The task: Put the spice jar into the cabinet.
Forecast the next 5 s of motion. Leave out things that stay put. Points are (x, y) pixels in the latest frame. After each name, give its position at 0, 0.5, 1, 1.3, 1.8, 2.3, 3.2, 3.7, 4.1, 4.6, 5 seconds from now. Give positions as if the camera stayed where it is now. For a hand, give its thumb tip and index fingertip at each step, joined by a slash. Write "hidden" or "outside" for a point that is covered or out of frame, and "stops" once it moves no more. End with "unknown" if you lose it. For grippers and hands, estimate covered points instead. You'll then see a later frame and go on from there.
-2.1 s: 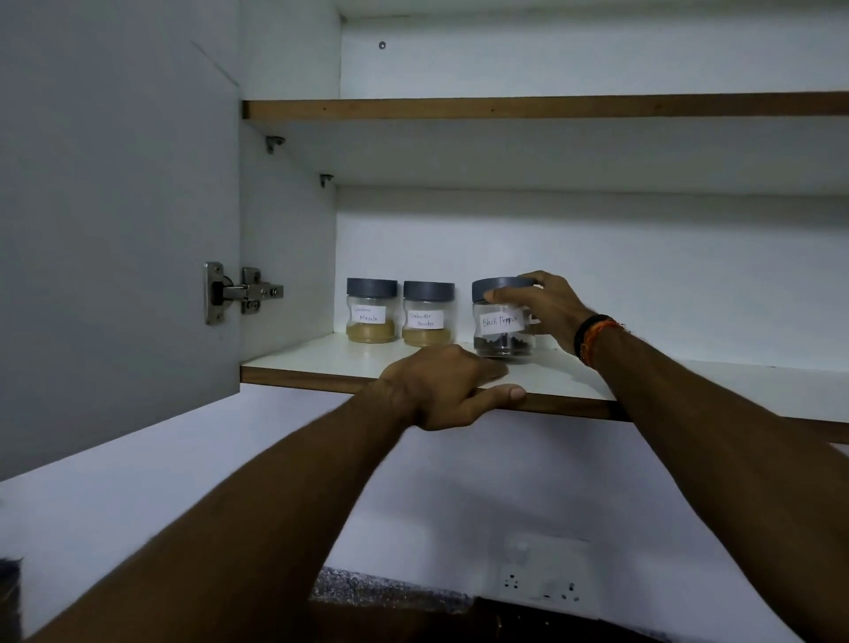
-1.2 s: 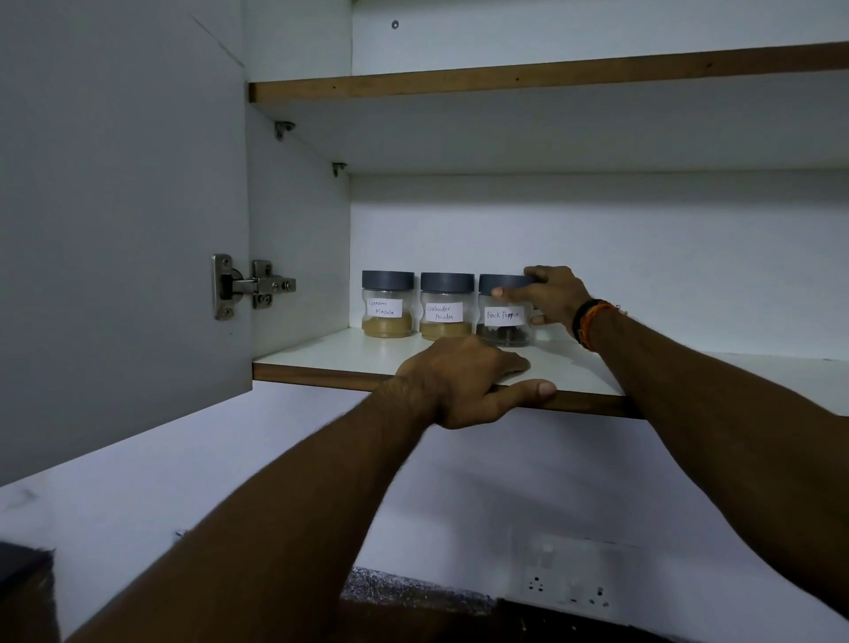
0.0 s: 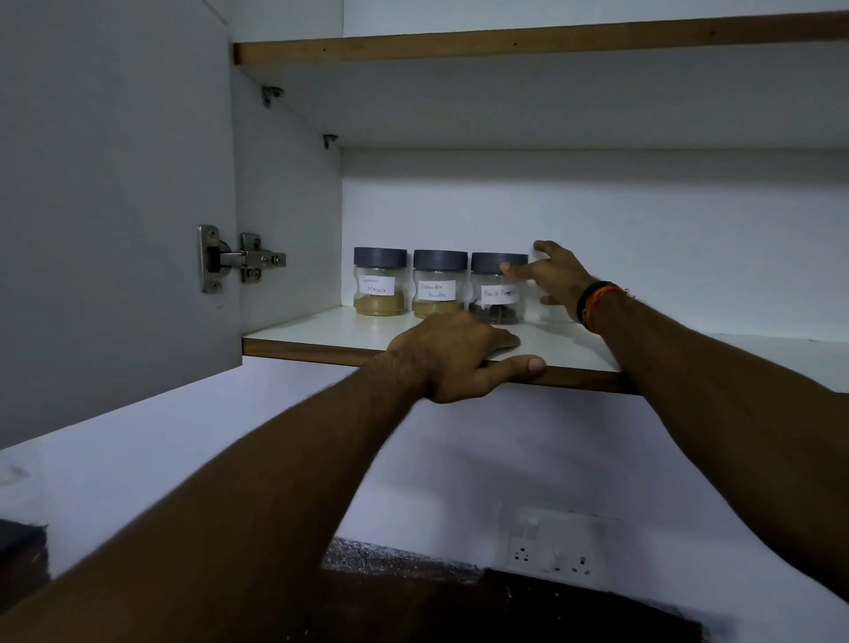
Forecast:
cinnamon jar with steel lid: hidden hidden outside outside outside outside outside outside outside (845, 636) (770, 467)
left hand: (536, 355)/(509, 358) (536, 357)/(516, 355) (547, 552)/(553, 472) outside outside outside outside outside outside outside/(652, 501) (731, 565)/(628, 388)
right hand: (502, 264)/(533, 245) (620, 306)/(608, 309) outside outside outside outside outside outside outside (832, 482)/(701, 445) (792, 349)/(700, 341)

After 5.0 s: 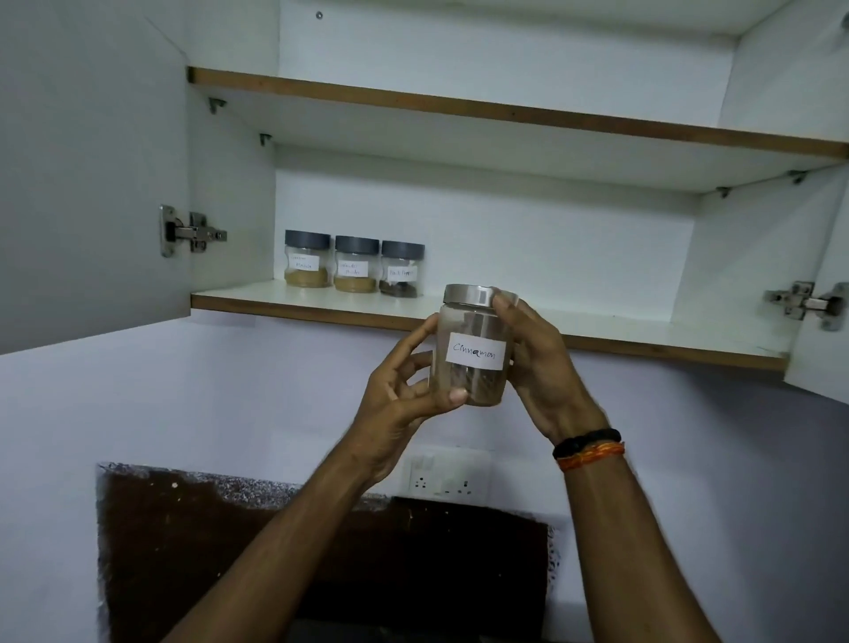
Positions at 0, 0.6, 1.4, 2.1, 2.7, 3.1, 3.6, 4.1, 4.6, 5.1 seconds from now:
cinnamon jar with steel lid: (474, 345) (474, 267) (457, 277) (448, 274) stops
left hand: (466, 398)/(440, 321) (459, 292)/(447, 233) (445, 335)/(456, 308) (445, 335)/(455, 309) (445, 335)/(455, 308) (444, 334)/(454, 309) (447, 335)/(454, 309) (466, 408)/(485, 358) outside outside
right hand: (501, 296)/(477, 296) (480, 234)/(475, 230) (458, 253)/(456, 251) (451, 256)/(454, 247) (449, 257)/(459, 245) (456, 247)/(474, 236) (511, 280)/(502, 279) (513, 488)/(503, 479) outside outside

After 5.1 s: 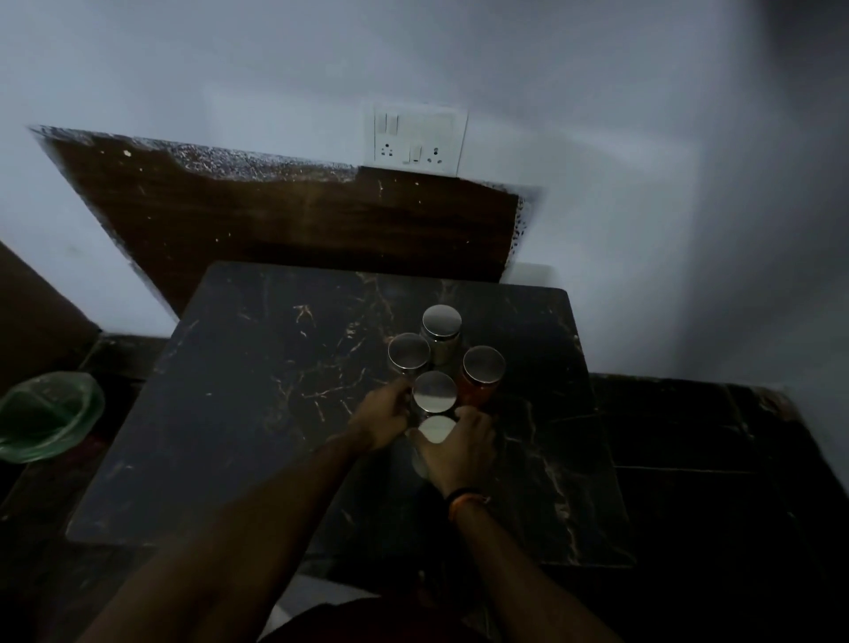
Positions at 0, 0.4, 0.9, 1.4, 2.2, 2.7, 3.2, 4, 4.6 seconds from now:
fennel jar with steel lid: (435, 441) (431, 438) (441, 388) (437, 320) outside outside outside outside outside
left hand: (407, 416)/(420, 386) (394, 405)/(408, 393) (409, 374)/(422, 389) (421, 348)/(436, 326) (419, 79)/(422, 38) outside outside outside outside
right hand: (405, 432)/(453, 413) (408, 445)/(454, 415) (449, 400)/(464, 348) (472, 307)/(481, 279) outside outside outside outside outside

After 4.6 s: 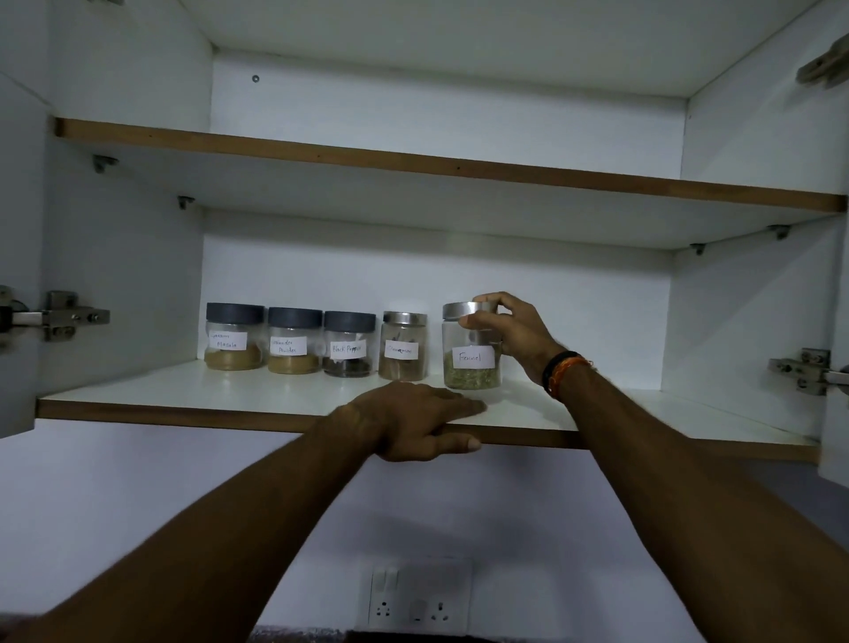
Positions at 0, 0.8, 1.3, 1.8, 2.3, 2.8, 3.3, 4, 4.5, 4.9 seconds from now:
fennel jar with steel lid: (472, 346) (452, 351) stops
left hand: (475, 439)/(483, 401) (473, 436)/(479, 399) (472, 435)/(479, 399) (471, 435)/(476, 398) (474, 436)/(473, 403) outside outside outside outside outside
right hand: (465, 321)/(473, 309) (448, 334)/(454, 317) (448, 334)/(453, 319) (456, 318)/(481, 302) (503, 395)/(504, 372) outside/(520, 602) outside outside outside outside

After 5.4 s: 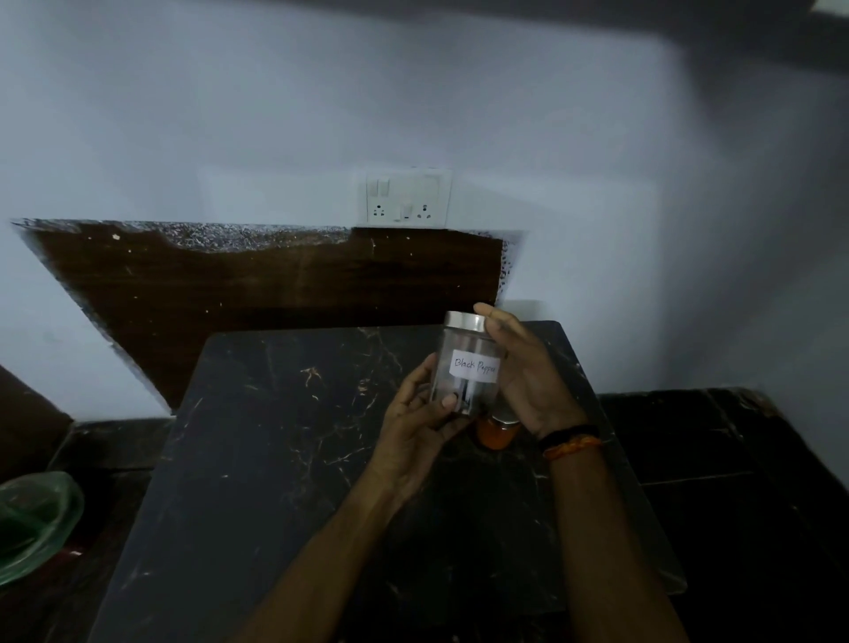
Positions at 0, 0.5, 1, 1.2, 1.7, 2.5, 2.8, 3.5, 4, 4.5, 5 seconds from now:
black pepper jar with steel lid: (468, 365) (493, 272) (541, 72) outside outside outside outside outside outside outside outside
left hand: (458, 401)/(444, 356) (482, 307)/(467, 265) (519, 122)/(500, 80) (532, 44)/(512, 3) outside outside outside outside outside outside outside
right hand: (488, 325)/(476, 311) (519, 224)/(503, 214) outside outside outside outside outside outside outside outside outside

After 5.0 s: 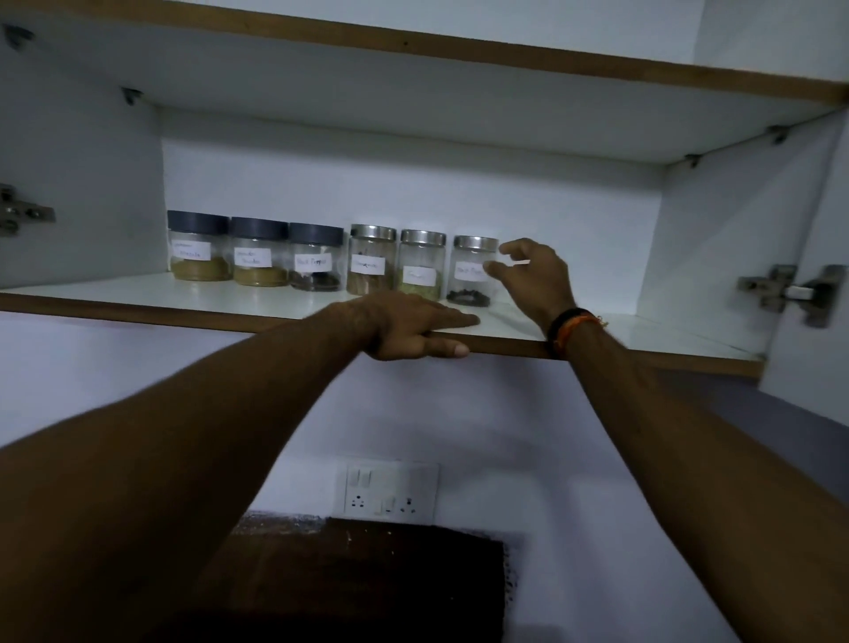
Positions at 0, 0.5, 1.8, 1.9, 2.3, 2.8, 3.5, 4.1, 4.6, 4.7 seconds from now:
cloves jar with steel lid: outside outside outside outside outside outside outside (458, 595) (514, 423) (524, 392)
left hand: (465, 346)/(474, 315) (442, 391)/(456, 320) outside outside outside outside outside outside/(429, 586) (506, 488)/(473, 420) (516, 458)/(481, 394)
right hand: (487, 263)/(498, 252) (497, 373)/(490, 360) outside outside outside outside outside/(432, 620) (464, 539)/(473, 504) (525, 366)/(512, 369) (537, 336)/(526, 347)

